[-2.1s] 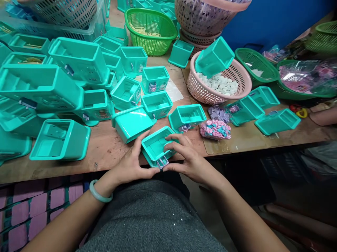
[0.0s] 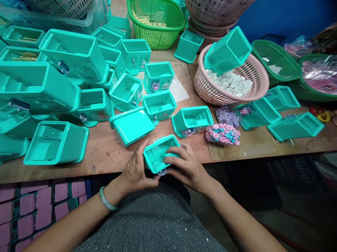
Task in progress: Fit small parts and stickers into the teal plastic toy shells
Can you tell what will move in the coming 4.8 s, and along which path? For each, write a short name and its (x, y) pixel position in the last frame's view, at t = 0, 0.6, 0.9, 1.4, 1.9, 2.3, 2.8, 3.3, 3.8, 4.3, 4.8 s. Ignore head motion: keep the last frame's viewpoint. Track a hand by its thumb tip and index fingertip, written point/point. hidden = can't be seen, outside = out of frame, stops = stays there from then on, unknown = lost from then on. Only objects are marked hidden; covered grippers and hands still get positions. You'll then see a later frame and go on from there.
teal plastic toy shell: (162, 154) (167, 164) (186, 164) (194, 162) (168, 157) (168, 159) (168, 158) (166, 157) (169, 160) (182, 164) (180, 163)
small purple plastic part: (162, 172) (158, 162) (167, 158) (177, 153) (154, 150) (155, 153) (169, 163) (173, 165) (168, 174) (171, 154) (170, 155)
small pink round knob: hidden hidden hidden hidden (191, 147) (190, 146) (181, 168) (179, 169) (172, 179) (175, 155) (173, 157)
left hand: (160, 173)/(147, 140) (164, 165)/(151, 143) (167, 149)/(165, 148) (178, 144)/(174, 148) (153, 141)/(153, 139) (151, 146)/(153, 145) (170, 157)/(154, 141) (170, 164)/(155, 142) (169, 173)/(160, 143) (167, 142)/(167, 139) (166, 145)/(166, 137)
right hand: (165, 171)/(163, 162) (166, 165)/(169, 142) (185, 161)/(193, 137) (230, 128)/(225, 128) (193, 151)/(187, 150) (193, 146)/(188, 149) (184, 171)/(181, 175) (184, 174)/(178, 176) (174, 177)/(188, 147) (189, 152)/(181, 144) (187, 152)/(186, 147)

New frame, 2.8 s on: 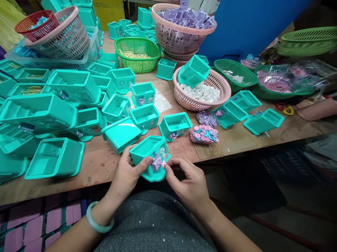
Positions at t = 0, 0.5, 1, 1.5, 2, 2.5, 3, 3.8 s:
teal plastic toy shell: (151, 155) (152, 156) (153, 156) (164, 158) (164, 157) (166, 139) (125, 127) (125, 127)
teal plastic toy shell: (122, 134) (122, 134) (122, 134) (122, 134) (122, 134) (118, 134) (123, 151) (147, 177)
small purple plastic part: (157, 163) (160, 165) (158, 173) (158, 155) (159, 156) (158, 148) (144, 146) (116, 143)
small pink round knob: (164, 164) (163, 165) (160, 175) (160, 154) (160, 156) (157, 151) hidden hidden
left hand: (153, 155)/(143, 145) (155, 163)/(143, 147) (156, 171)/(147, 147) (151, 144)/(154, 143) (152, 147)/(153, 141) (119, 142)/(101, 121) (98, 147)/(116, 143) (135, 165)/(143, 150)
right hand: (167, 166)/(164, 170) (167, 169)/(162, 171) (161, 175)/(166, 145) (170, 150)/(166, 145) (171, 151)/(171, 148) (169, 148)/(171, 141) (128, 178)/(141, 140) (172, 147)/(174, 132)

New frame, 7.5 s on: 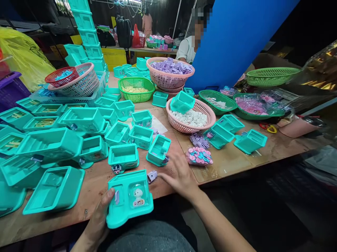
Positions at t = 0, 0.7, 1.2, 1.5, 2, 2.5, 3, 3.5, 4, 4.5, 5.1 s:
teal plastic toy shell: (130, 197) (135, 197) (134, 194) (133, 196) (136, 199) (130, 194) (132, 193) (137, 188) (137, 187) (139, 186) (140, 185)
teal plastic toy shell: (159, 150) (175, 127) (159, 120) (112, 129) (113, 133) stops
small purple plastic part: (152, 176) (152, 176) (152, 176) (152, 176) (152, 176) (152, 176) (157, 171) (170, 176) (164, 177) (140, 190) (142, 188)
small purple plastic part: hidden hidden (157, 144) (157, 144) (157, 144) (166, 146) (169, 154) stops
left hand: (114, 183)/(124, 176) (121, 184)/(131, 176) (119, 182)/(132, 176) (115, 186)/(132, 179) (119, 192)/(133, 178) (112, 183)/(125, 176) (119, 187)/(125, 178) (123, 183)/(130, 176) (124, 183)/(130, 176) (132, 185)/(135, 182) (135, 187)/(136, 183)
right hand: (158, 172)/(162, 153) (176, 139)/(159, 128) (153, 132)/(167, 100) (108, 146)/(121, 108) (112, 151)/(121, 116) (166, 148)/(165, 143) (158, 175)/(153, 166) (172, 178)/(164, 167) (166, 186)/(163, 169) (146, 194)/(149, 189) (143, 194)/(148, 194)

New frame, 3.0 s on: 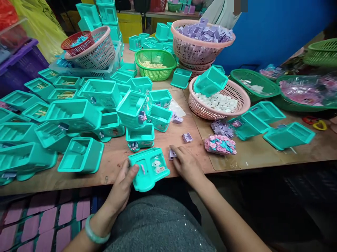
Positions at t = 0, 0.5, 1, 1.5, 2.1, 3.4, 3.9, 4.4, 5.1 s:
teal plastic toy shell: (148, 169) (153, 165) (153, 164) (156, 163) (157, 163) (160, 166) (160, 168) (158, 166) (157, 164)
small purple plastic part: (173, 153) (187, 159) (182, 159) (161, 167) (163, 166) (166, 181) (164, 185) (161, 182) (157, 179)
left hand: (137, 162)/(141, 154) (140, 159)/(145, 154) (141, 158)/(146, 153) (150, 161)/(151, 159) (153, 163)/(152, 160) (165, 191)/(150, 166) (164, 190)/(146, 164) (165, 191)/(147, 162) (163, 187)/(149, 158)
right hand: (173, 156)/(168, 147) (188, 161)/(180, 150) (180, 167)/(179, 152) (166, 172)/(167, 168) (161, 171)/(166, 172) (167, 190)/(169, 185) (170, 188)/(175, 169) (164, 186)/(166, 158) (162, 183)/(167, 155)

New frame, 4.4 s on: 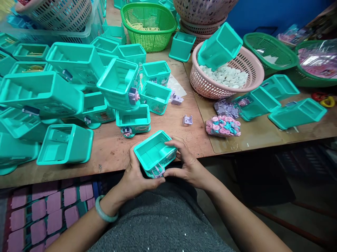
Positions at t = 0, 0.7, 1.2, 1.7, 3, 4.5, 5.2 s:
teal plastic toy shell: (155, 153) (153, 151) (155, 152) (158, 155) (151, 151) (147, 148) (148, 151)
small purple plastic part: (158, 171) (155, 168) (155, 171) (160, 175) (152, 167) (144, 153) (146, 159)
left hand: (163, 178)/(142, 148) (161, 176)/(145, 145) (160, 181)/(143, 141) (161, 178)/(146, 147) (155, 176)/(139, 138) (144, 153)/(139, 136) (149, 166)/(136, 139)
right hand: (162, 174)/(164, 145) (160, 171)/(164, 141) (160, 173)/(158, 154) (163, 171)/(160, 162) (157, 170)/(154, 153) (146, 153)/(146, 142) (149, 162)/(144, 150)

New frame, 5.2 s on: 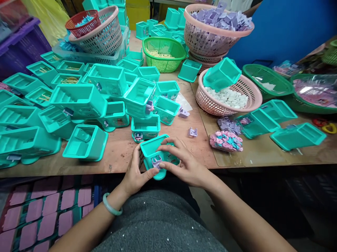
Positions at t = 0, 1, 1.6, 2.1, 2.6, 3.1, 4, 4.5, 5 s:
teal plastic toy shell: (158, 155) (164, 155) (166, 157) (165, 157) (166, 158) (167, 154) (182, 155) (190, 149) (186, 145)
small purple plastic part: (156, 162) (168, 172) (169, 173) (169, 174) (168, 175) (162, 154) (175, 155) (186, 147) (191, 150)
small blue round knob: hidden hidden hidden hidden hidden hidden hidden (233, 139) (203, 150)
left hand: (158, 167)/(147, 144) (162, 174)/(151, 148) (165, 177)/(155, 148) (168, 179)/(154, 148) (166, 176)/(153, 148) (158, 154)/(160, 148) (175, 142)/(171, 139) (187, 136)/(179, 138) (189, 140)/(175, 136)
right hand: (159, 164)/(156, 152) (166, 175)/(165, 167) (167, 176)/(166, 168) (174, 174)/(167, 158) (173, 172)/(168, 163) (170, 155)/(170, 127) (193, 154)/(199, 134) (235, 138)/(230, 140) (204, 153)/(201, 155)

